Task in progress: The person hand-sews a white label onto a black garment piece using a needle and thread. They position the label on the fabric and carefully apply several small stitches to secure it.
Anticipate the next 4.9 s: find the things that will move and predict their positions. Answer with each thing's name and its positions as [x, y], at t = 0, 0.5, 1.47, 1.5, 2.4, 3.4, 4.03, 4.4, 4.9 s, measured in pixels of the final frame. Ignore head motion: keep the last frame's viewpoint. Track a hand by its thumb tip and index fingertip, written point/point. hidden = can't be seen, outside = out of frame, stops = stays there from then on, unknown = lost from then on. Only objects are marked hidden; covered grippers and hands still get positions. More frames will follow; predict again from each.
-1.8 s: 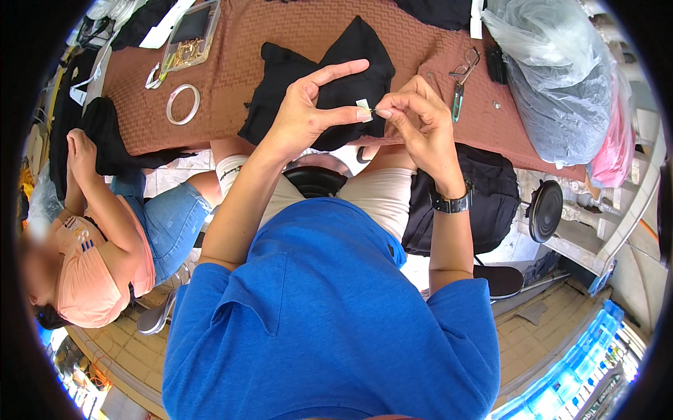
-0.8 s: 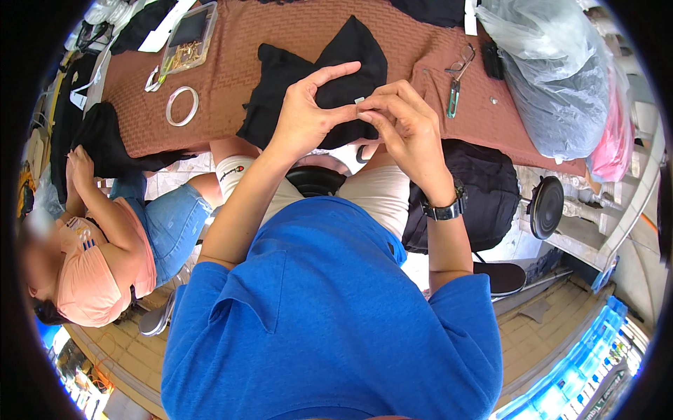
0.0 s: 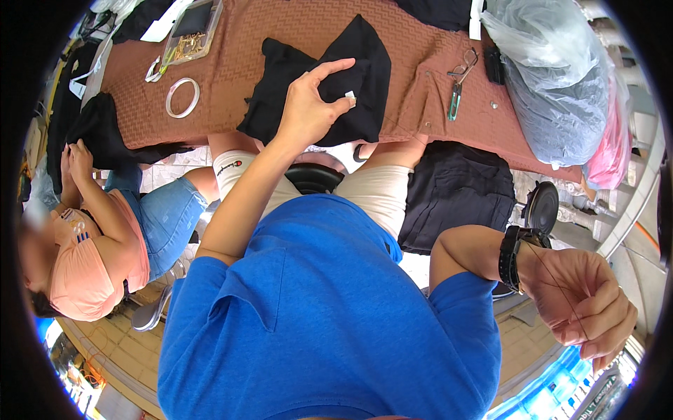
black garment piece: [326, 82] [328, 82] [320, 68] [320, 68] [329, 90] [316, 80] [317, 82] [322, 83] [323, 83]
sewing needle with thread: [585, 338] [372, 105] [370, 100] [370, 101] hidden hidden hidden hidden hidden
small white label: [350, 98] [360, 98] [363, 97] [363, 97] [357, 59] hidden hidden hidden hidden
left hand: [352, 102]/[353, 63] [363, 106]/[361, 58] [361, 108]/[374, 66] [361, 108]/[375, 67] [334, 58]/[336, 38] [336, 95]/[345, 88] [343, 97]/[351, 94] [360, 105]/[363, 96] [359, 95]/[366, 89]
right hand: [570, 366]/[590, 365] [381, 116]/[379, 104] [381, 109]/[377, 99] [380, 109]/[377, 99] [380, 24]/[375, 22] [365, 103]/[367, 90] [515, 118]/[513, 110] [601, 256]/[623, 245] [614, 291]/[631, 278]

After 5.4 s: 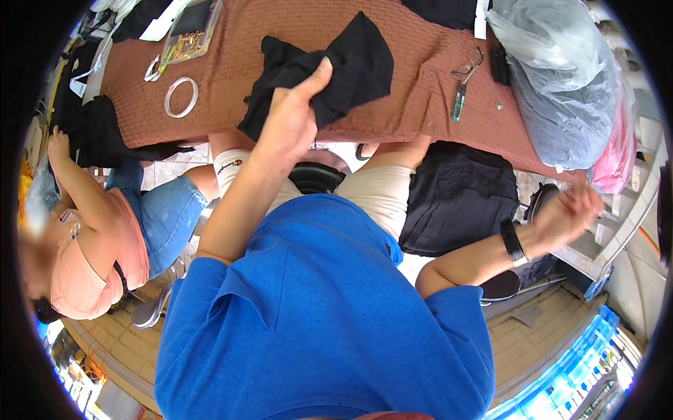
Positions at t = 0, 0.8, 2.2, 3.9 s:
sewing needle with thread: hidden [377, 87] [357, 88] [357, 92]
left hand: [326, 61]/[339, 56] [343, 76]/[346, 80] [340, 88]/[347, 88] [345, 87]/[349, 95]
right hand: [590, 202]/[593, 201] [376, 90]/[384, 91] [353, 101]/[357, 92] [355, 104]/[357, 94]

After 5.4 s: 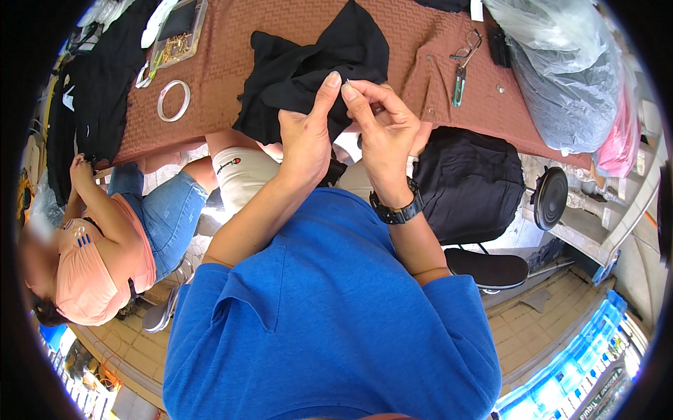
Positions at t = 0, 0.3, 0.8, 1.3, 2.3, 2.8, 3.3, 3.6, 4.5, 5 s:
left hand: [332, 78]/[345, 89] [330, 77]/[341, 89] [331, 74]/[342, 90] [327, 74]/[338, 85] [335, 77]/[340, 77] [345, 92]/[346, 83] [341, 96]/[343, 83] [344, 96]/[348, 85] [341, 84]/[344, 81] [344, 83]/[345, 85]
right hand: [346, 92]/[348, 81] [343, 93]/[345, 82] [342, 90]/[344, 82] [339, 84]/[341, 79] [358, 88]/[362, 79] [382, 80]/[377, 78] [365, 91]/[364, 87] [355, 93]/[366, 87] [378, 81]/[371, 82] [364, 96]/[363, 95]

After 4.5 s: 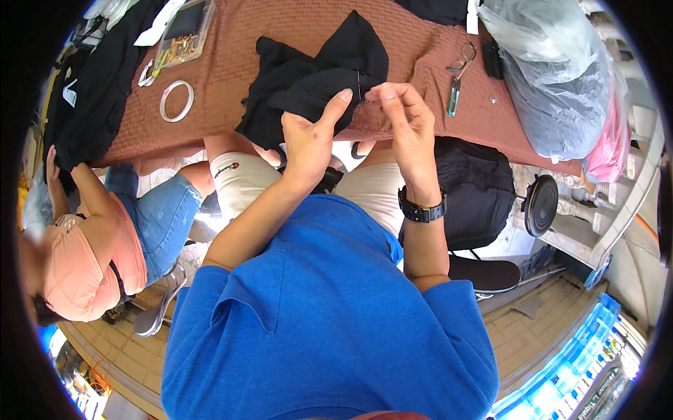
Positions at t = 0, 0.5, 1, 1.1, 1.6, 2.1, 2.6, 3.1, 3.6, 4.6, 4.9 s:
sewing needle with thread: [359, 84] [357, 92] [372, 94] [373, 92] [371, 93] [347, 81] [342, 72] [364, 84] [379, 94] hidden hidden
left hand: [346, 92]/[348, 90] [349, 91]/[349, 93] [366, 106]/[362, 100] [369, 110]/[366, 101] [364, 104]/[360, 98] [343, 76]/[343, 79] [342, 69]/[341, 65] [359, 94]/[357, 94] [366, 110]/[362, 110] [359, 131]/[353, 125] [349, 116]/[349, 112]
right hand: [380, 91]/[373, 91] [367, 104]/[366, 103] [385, 92]/[385, 90] [383, 88]/[383, 85] [380, 86]/[381, 84] [339, 134]/[341, 130] [347, 153]/[354, 137] [358, 109]/[371, 95] [392, 80]/[389, 84] [563, 86]/[559, 91] [560, 86]/[558, 87]

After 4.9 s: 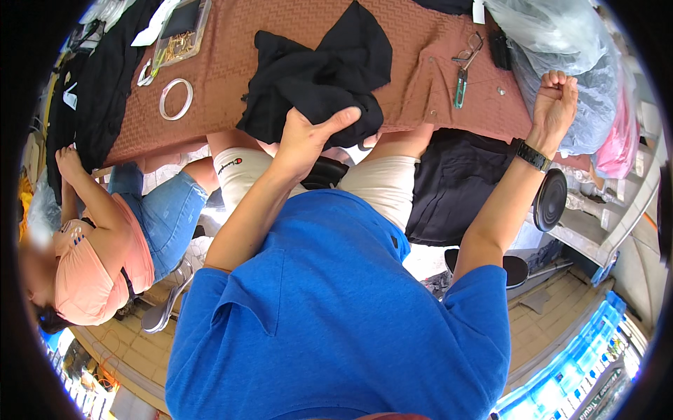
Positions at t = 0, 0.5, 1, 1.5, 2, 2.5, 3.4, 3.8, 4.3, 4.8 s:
sewing needle with thread: hidden [395, 84] [358, 100] [357, 100] [359, 101] [353, 98] hidden hidden hidden hidden
small white label: hidden hidden hidden hidden hidden hidden hidden hidden [312, 90] [318, 64]
left hand: [351, 110]/[351, 106] [339, 94]/[352, 94] [338, 92]/[353, 98] [339, 95]/[352, 101] [354, 105]/[359, 108] [351, 104]/[356, 105] [287, 123]/[294, 103] [302, 122]/[310, 104] [288, 89]/[306, 83] [303, 82]/[314, 68]
right hand: [569, 78]/[568, 79] [407, 89]/[405, 76] [367, 113]/[367, 100] [368, 113]/[366, 100] [366, 103]/[377, 89] [364, 100]/[373, 97] [370, 125]/[353, 103] [368, 99]/[364, 75] [342, 72]/[349, 49] [391, 42]/[394, 20]

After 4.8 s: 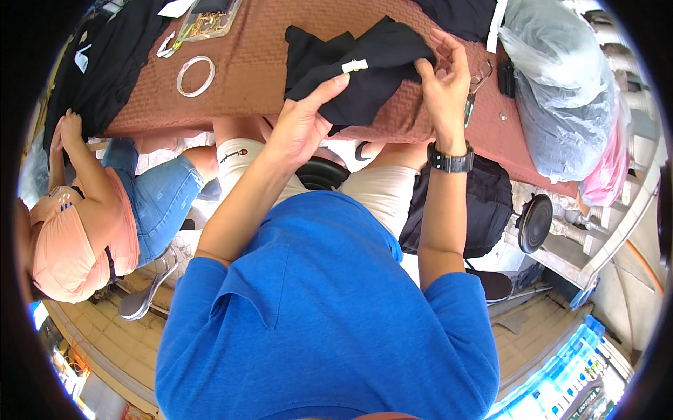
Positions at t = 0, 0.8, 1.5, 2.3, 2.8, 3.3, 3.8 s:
small white label: [354, 66] [363, 98] [361, 91] [358, 79] [366, 84] [387, 90] [384, 88]
left hand: [338, 80]/[348, 70] [349, 96]/[369, 98] [354, 87]/[357, 89] [353, 74]/[364, 80] [365, 89]/[369, 84] [374, 89]/[381, 90] [370, 87]/[379, 93]
right hand: [419, 59]/[426, 40] [422, 118]/[425, 114] [494, 334]/[487, 328] [494, 345]/[484, 337] [466, 347]/[459, 345] [385, 117]/[389, 108] [380, 114]/[384, 105]

